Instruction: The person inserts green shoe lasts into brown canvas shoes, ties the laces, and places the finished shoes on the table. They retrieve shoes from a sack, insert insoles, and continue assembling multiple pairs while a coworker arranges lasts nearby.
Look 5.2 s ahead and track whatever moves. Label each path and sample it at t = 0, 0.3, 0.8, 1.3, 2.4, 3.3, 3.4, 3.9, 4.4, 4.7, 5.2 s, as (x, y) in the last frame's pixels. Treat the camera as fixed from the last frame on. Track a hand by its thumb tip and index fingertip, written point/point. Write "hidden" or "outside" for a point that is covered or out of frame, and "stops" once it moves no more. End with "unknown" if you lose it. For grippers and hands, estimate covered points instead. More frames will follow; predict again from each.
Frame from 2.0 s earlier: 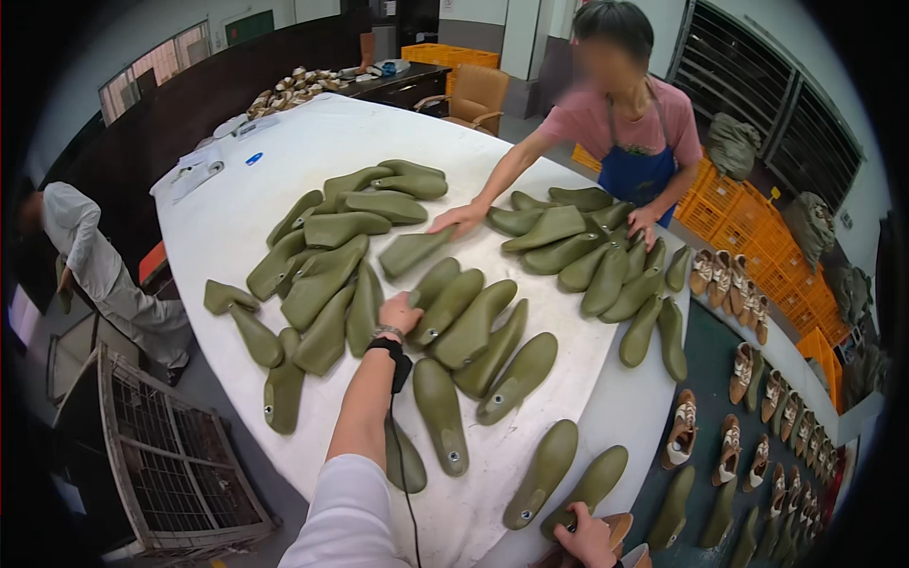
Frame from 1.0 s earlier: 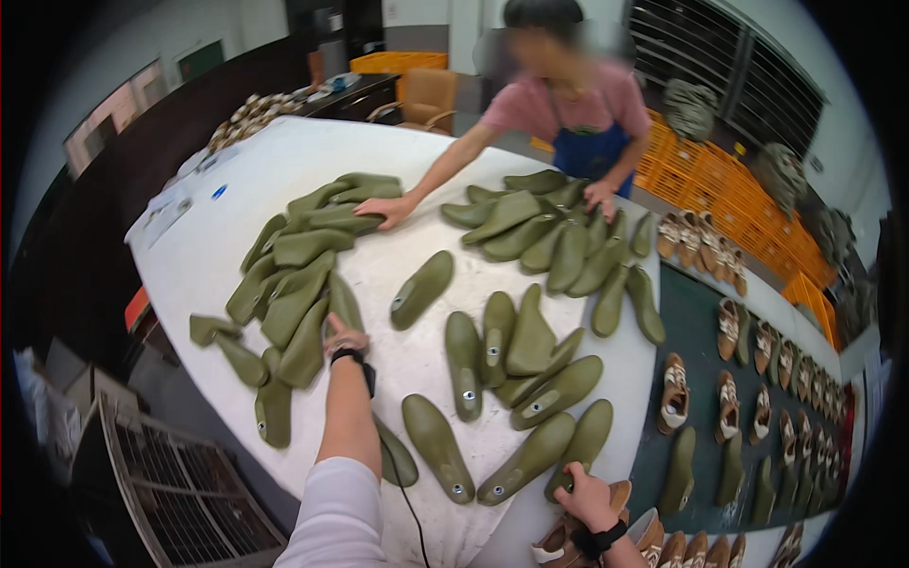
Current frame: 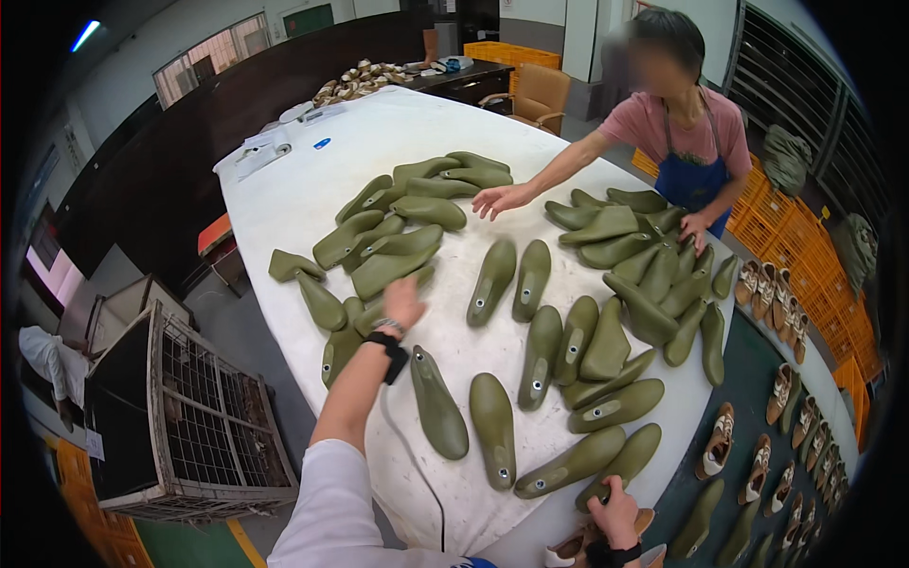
green shoe last: (622, 464) (625, 464) (624, 464) (626, 461) (639, 478) stops
green shoe last: (493, 429) (493, 429) (493, 429) (493, 429) (445, 432) (460, 411) stops
green shoe last: (439, 405) (439, 405) (439, 405) (439, 405) (419, 394) (428, 382) stops
green shoe last: (391, 301) (404, 298) (496, 373) (516, 373) stops
green shoe last: (341, 345) (341, 345) (341, 345) (382, 359) hidden hidden hidden hidden hidden hidden hidden
green shoe last: (372, 239) (372, 239) (372, 239) (372, 239) (386, 239) (436, 310) (447, 329) (543, 384) (651, 304) hidden hidden
green shoe last: (347, 237) (347, 237) (347, 237) (347, 237) (347, 237) (364, 258) (363, 259) (435, 219) (633, 251) hidden hidden
green shoe last: hidden hidden hidden hidden (393, 201) (393, 201) (393, 201) (393, 201) (393, 201) (393, 201) (416, 216)
left hand: (426, 306)/(416, 278) (404, 339)/(403, 288) (446, 358)/(443, 326) (386, 376)/(373, 346) (372, 265)/(370, 261) (359, 261)/(353, 245) (356, 267)/(352, 262) (412, 226)/(433, 241) (572, 265)/(582, 269) (404, 227)/(410, 219) (406, 220)/(402, 219)
right hand: (592, 500)/(607, 485) (595, 500)/(610, 485) (598, 498)/(611, 482) (602, 494)/(616, 479) (424, 380)/(433, 357) (451, 336)/(419, 333) (454, 363)/(424, 359) (533, 417)/(513, 404) (631, 323)/(625, 323) (572, 342)/(569, 335) (487, 377)/(491, 365)

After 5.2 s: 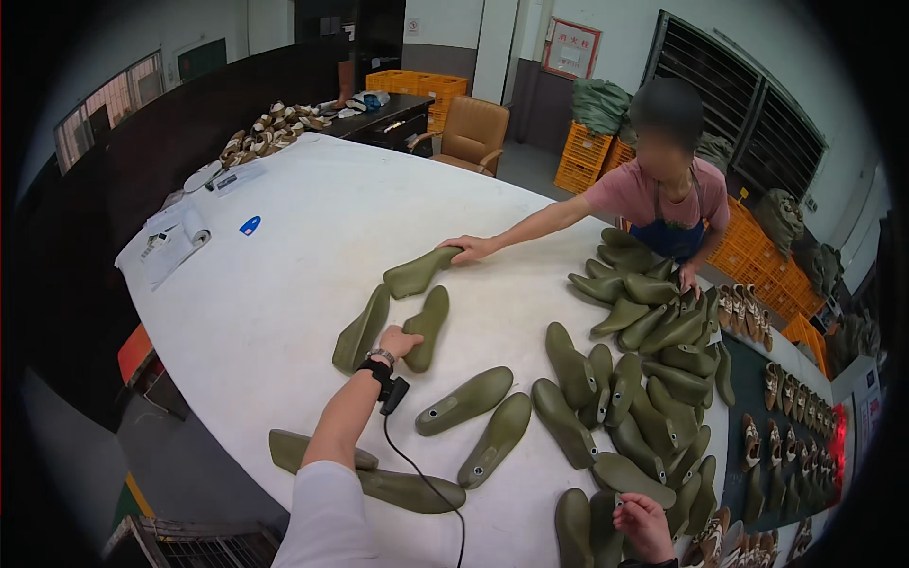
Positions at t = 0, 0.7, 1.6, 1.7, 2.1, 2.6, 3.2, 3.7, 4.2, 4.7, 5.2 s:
green shoe last: (494, 440) (494, 440) (527, 493) (541, 517) (574, 562) (576, 561) (576, 561) hidden hidden hidden hidden
green shoe last: (464, 400) (464, 400) (522, 442) (536, 466) (580, 512) (589, 515) stops
green shoe last: (425, 328) (680, 402) (655, 419) (655, 419) (655, 419) (655, 419) (655, 419) hidden hidden hidden hidden
green shoe last: (361, 331) (361, 319) (490, 412) (506, 430) (562, 474) (566, 491) stops
green shoe last: (298, 452) (298, 452) (298, 452) (298, 452) (298, 452) (325, 446) (366, 443) (607, 544) hidden hidden hidden
green shoe last: (409, 491) (409, 491) (409, 491) (409, 491) (409, 491) (409, 491) (417, 511) (650, 532) (666, 537) stops
green shoe last: (570, 364) (570, 364) (571, 381) (585, 403) (619, 450) (633, 463) stops
brown shoe with white stripes: hidden hidden hidden hidden hidden hidden hidden hidden (726, 567) (726, 567) (743, 553)
left hand: (421, 340)/(409, 336) (358, 346)/(339, 316) (484, 446)/(465, 409) (500, 466)/(481, 428) (561, 513)/(544, 475) (295, 469)/(298, 419) (349, 460)/(341, 434) (564, 537)/(563, 504) outside/(643, 558) outside/(681, 560) outside
right hand: (630, 500)/(625, 489) (697, 396)/(681, 392) (578, 396)/(582, 370) (592, 421)/(596, 394) (636, 474)/(639, 446) outside/(575, 557) (439, 511)/(434, 509) (645, 560)/(670, 533) outside outside outside/(756, 566)

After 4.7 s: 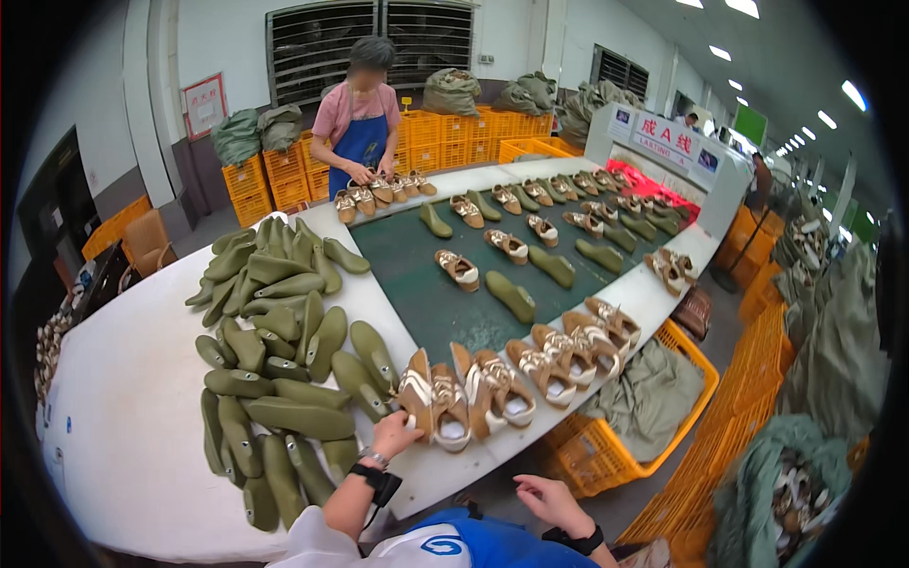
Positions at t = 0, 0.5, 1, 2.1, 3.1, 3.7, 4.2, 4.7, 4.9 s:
green shoe last: (361, 386) (361, 386) (361, 386) (361, 386) (355, 384) (361, 397) (452, 314) stops
brown shoe with white stripes: (504, 386) (493, 362) (477, 357) (501, 348) (447, 306) (424, 304) stops
brown shoe with white stripes: (415, 395) (442, 399) stops
left hand: (422, 432)/(407, 422) (504, 427)/(508, 415) (496, 374)/(478, 359) (507, 370)/(515, 355) (391, 409)/(363, 388) (363, 402)/(352, 398) (457, 385)/(447, 371) (450, 408)/(438, 397) (442, 422)/(424, 402)
right hand: (520, 494)/(517, 479) (503, 393)/(506, 364) (509, 365)/(499, 339) (522, 336)/(524, 321) (461, 318)/(456, 309) (442, 343)/(431, 340) (460, 305)/(450, 322) (454, 345)/(454, 319) (458, 344)/(453, 319)

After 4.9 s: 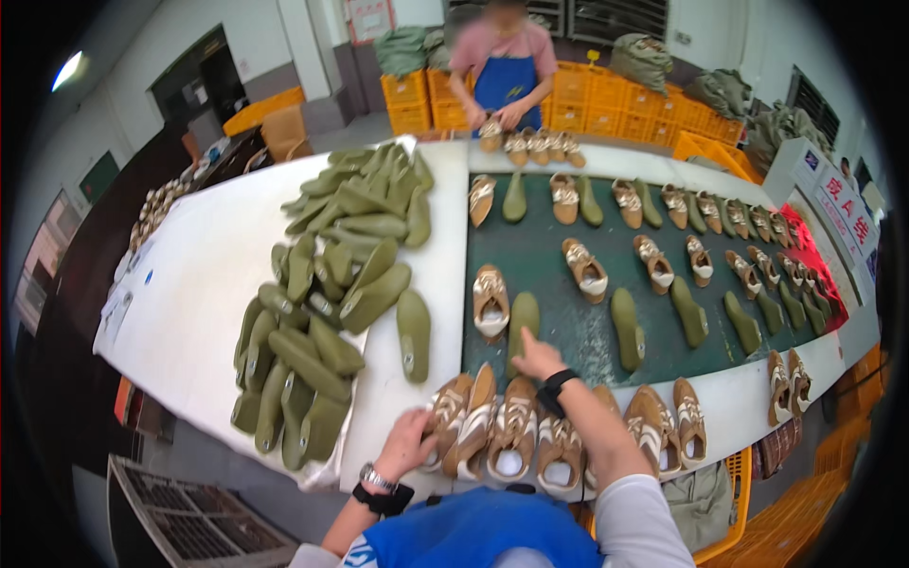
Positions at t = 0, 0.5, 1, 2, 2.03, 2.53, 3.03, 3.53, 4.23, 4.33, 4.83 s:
brown shoe with white stripes: (445, 419) (450, 426) (444, 420) (424, 397) (421, 397) (419, 416) (426, 422) (456, 462) (473, 465) stops
left hand: (434, 440)/(429, 412) (439, 455)/(432, 440) (423, 444)/(419, 438) (408, 422)/(404, 387) (408, 423)/(404, 389) (406, 445)/(410, 415) (429, 461)/(429, 440) (464, 450)/(464, 441) (484, 443)/(487, 432) stops
right hand: (515, 360)/(527, 329) (528, 481)/(523, 457) (493, 491)/(497, 460) (433, 442)/(460, 404) (437, 441)/(460, 403) (443, 451)/(449, 425) (447, 468)/(451, 455) (472, 469)/(478, 452) (493, 445)/(496, 435) (494, 443)/(494, 434) (498, 428)/(495, 431)

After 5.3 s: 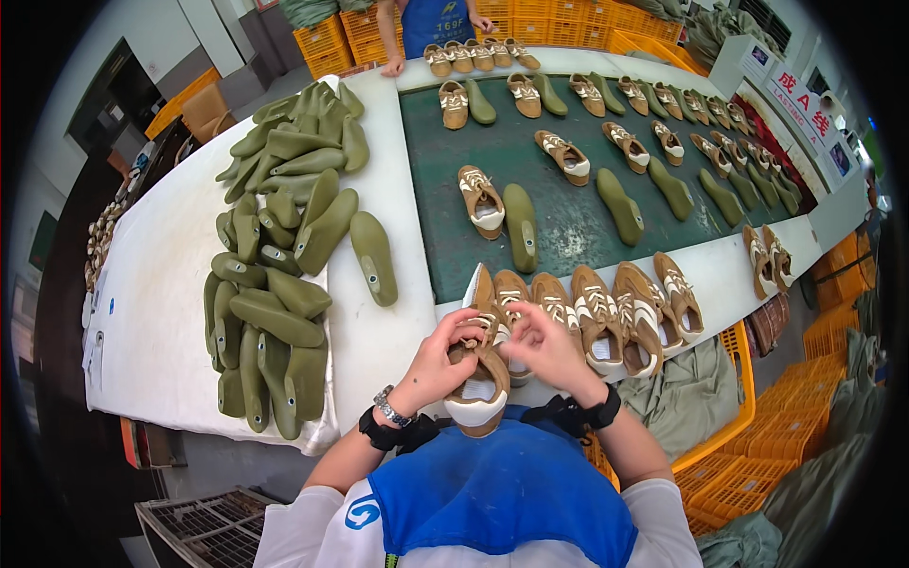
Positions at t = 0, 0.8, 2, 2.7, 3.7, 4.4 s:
green shoe last: (374, 257) (374, 257) (374, 257) (374, 257) (436, 231) (447, 231)
brown shoe with white stripes: (477, 372) (486, 364) (471, 334) (493, 297) (544, 317) (363, 353)
left hand: (479, 356)/(478, 313) (478, 364)/(478, 361) (456, 333)/(447, 314) (404, 298)/(377, 265) (454, 271)/(433, 250) (373, 384)/(377, 363)
right hand: (499, 344)/(504, 308) (523, 347)/(526, 326) (493, 348)/(487, 329) (532, 313)/(530, 304) (574, 339)/(577, 329) outside

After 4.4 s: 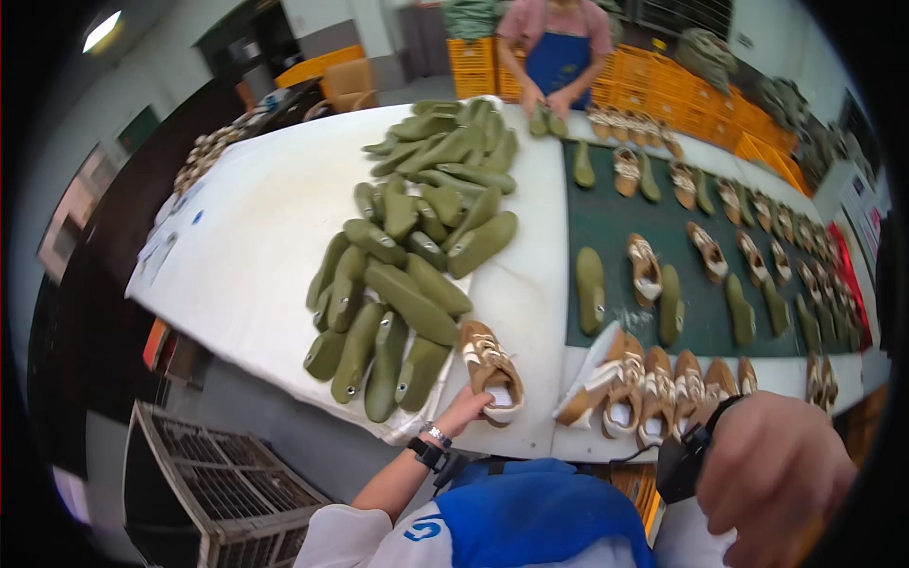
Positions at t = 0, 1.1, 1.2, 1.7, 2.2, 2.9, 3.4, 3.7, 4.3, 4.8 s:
brown shoe with white stripes: (490, 371) (533, 381) (533, 381) hidden hidden hidden hidden hidden hidden hidden
left hand: (490, 403)/(495, 384) (574, 364)/(570, 327) (656, 405)/(671, 374) outside unknown

